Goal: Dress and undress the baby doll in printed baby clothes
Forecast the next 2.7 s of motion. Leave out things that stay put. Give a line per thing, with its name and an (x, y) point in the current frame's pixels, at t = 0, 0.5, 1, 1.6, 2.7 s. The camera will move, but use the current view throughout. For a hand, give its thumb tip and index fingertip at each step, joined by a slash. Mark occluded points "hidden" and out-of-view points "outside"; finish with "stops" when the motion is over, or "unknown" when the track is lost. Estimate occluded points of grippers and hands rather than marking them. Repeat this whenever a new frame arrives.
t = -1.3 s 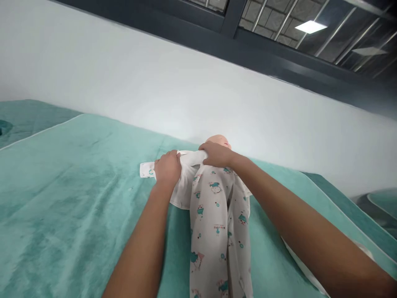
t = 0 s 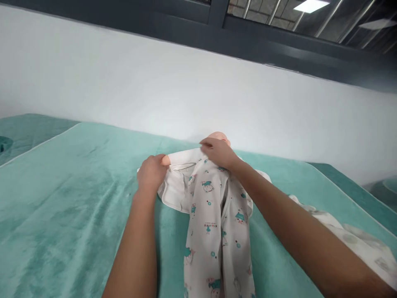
baby doll: (215, 172) (214, 165) (210, 161) (205, 163) (206, 170)
white baby shirt with teal print: (177, 186) (180, 192) (244, 189) (236, 185) (246, 202)
white baby pants with teal print: (218, 232) (218, 232) (218, 232) (218, 232) (210, 234)
left hand: (166, 165)/(169, 163) (178, 163)/(182, 152) (240, 170)/(237, 164) (221, 156)/(219, 152) (209, 175)/(196, 155)
right hand: (204, 149)/(200, 146) (239, 166)/(237, 160) (243, 165)/(240, 159) (253, 169)/(252, 163) (218, 171)/(217, 161)

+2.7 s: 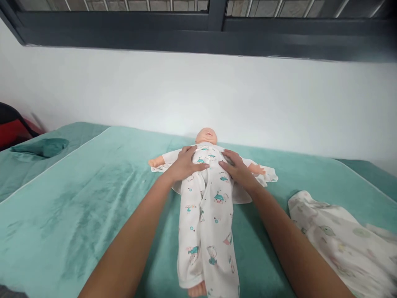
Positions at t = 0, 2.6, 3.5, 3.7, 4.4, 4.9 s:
baby doll: (207, 161) (214, 203) (214, 203) (214, 203) (204, 180) (202, 169)
white baby pants with teal print: (207, 215) (209, 256) outside hidden (159, 265) (160, 248)
right hand: (219, 163)/(220, 154) outside/(226, 254) unknown

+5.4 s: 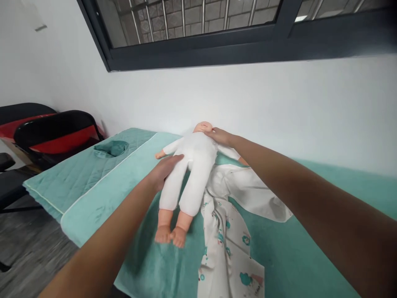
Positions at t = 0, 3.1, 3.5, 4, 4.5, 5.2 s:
baby doll: (195, 156) (206, 166) stops
right hand: (200, 132)/(203, 136) outside unknown

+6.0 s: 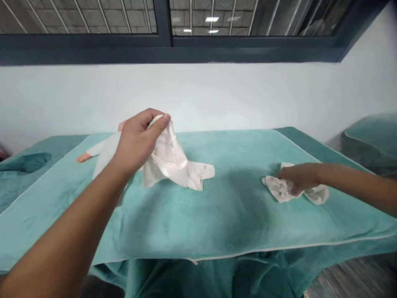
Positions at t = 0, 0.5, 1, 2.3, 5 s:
baby doll: (107, 157) (107, 157) (107, 157) (107, 157) (204, 167)
cream baby shirt with pale print: (171, 161) (163, 157) (194, 162) (199, 169) (172, 171)
cream baby pants with pale print: (237, 195) (281, 187) stops
left hand: (166, 115)/(167, 126) (148, 97)/(146, 106) (143, 145)/(145, 145) (187, 159)/(185, 155) (143, 160)/(141, 162)

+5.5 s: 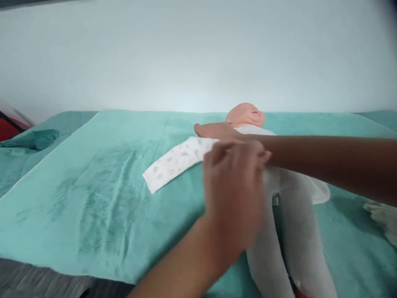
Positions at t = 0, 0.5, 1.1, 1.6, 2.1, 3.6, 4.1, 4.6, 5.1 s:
baby doll: (273, 175) (267, 170) (257, 168) (256, 167) (264, 170) (235, 162) (232, 166) (245, 175) (245, 175)
cream baby shirt with pale print: (194, 153) (232, 155) (234, 181) (231, 183) (224, 184) hidden (318, 142) (302, 145) (271, 169)
left hand: (249, 154)/(256, 160) (257, 200)/(266, 193) (215, 151)/(208, 145) (224, 122)/(223, 129) (286, 128)/(287, 124) (254, 127)/(263, 123) (261, 139)/(265, 131) unknown
right hand: (196, 149)/(197, 141) (235, 127)/(224, 131) (278, 123)/(279, 134) (278, 147)/(262, 133) (305, 135)/(292, 136) unknown

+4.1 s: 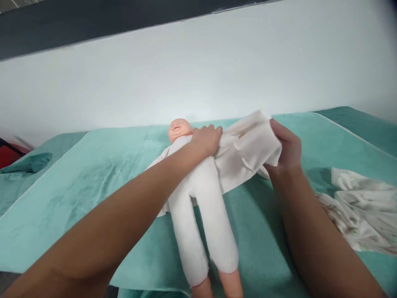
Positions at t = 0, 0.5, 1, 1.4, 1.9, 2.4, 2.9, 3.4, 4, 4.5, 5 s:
baby doll: (194, 175) (195, 184) (195, 184) (195, 184) (195, 184) (195, 184) (195, 184) (195, 184) (195, 184) (189, 176) (196, 176)
cream baby shirt with pale print: (239, 153) (213, 160) (208, 178) (208, 178) (199, 171) (193, 180) (185, 186) (196, 180) (194, 177) (190, 166) (195, 160)
right hand: (264, 125)/(249, 128) (223, 175)/(207, 162) (204, 162)/(210, 164) (208, 155)/(210, 161) (242, 180)/(240, 184) (235, 215)/(236, 220) (228, 219)/(221, 211) (193, 150)/(201, 154) (208, 155)/(209, 154) (262, 178)/(259, 166) (217, 166)/(219, 159)

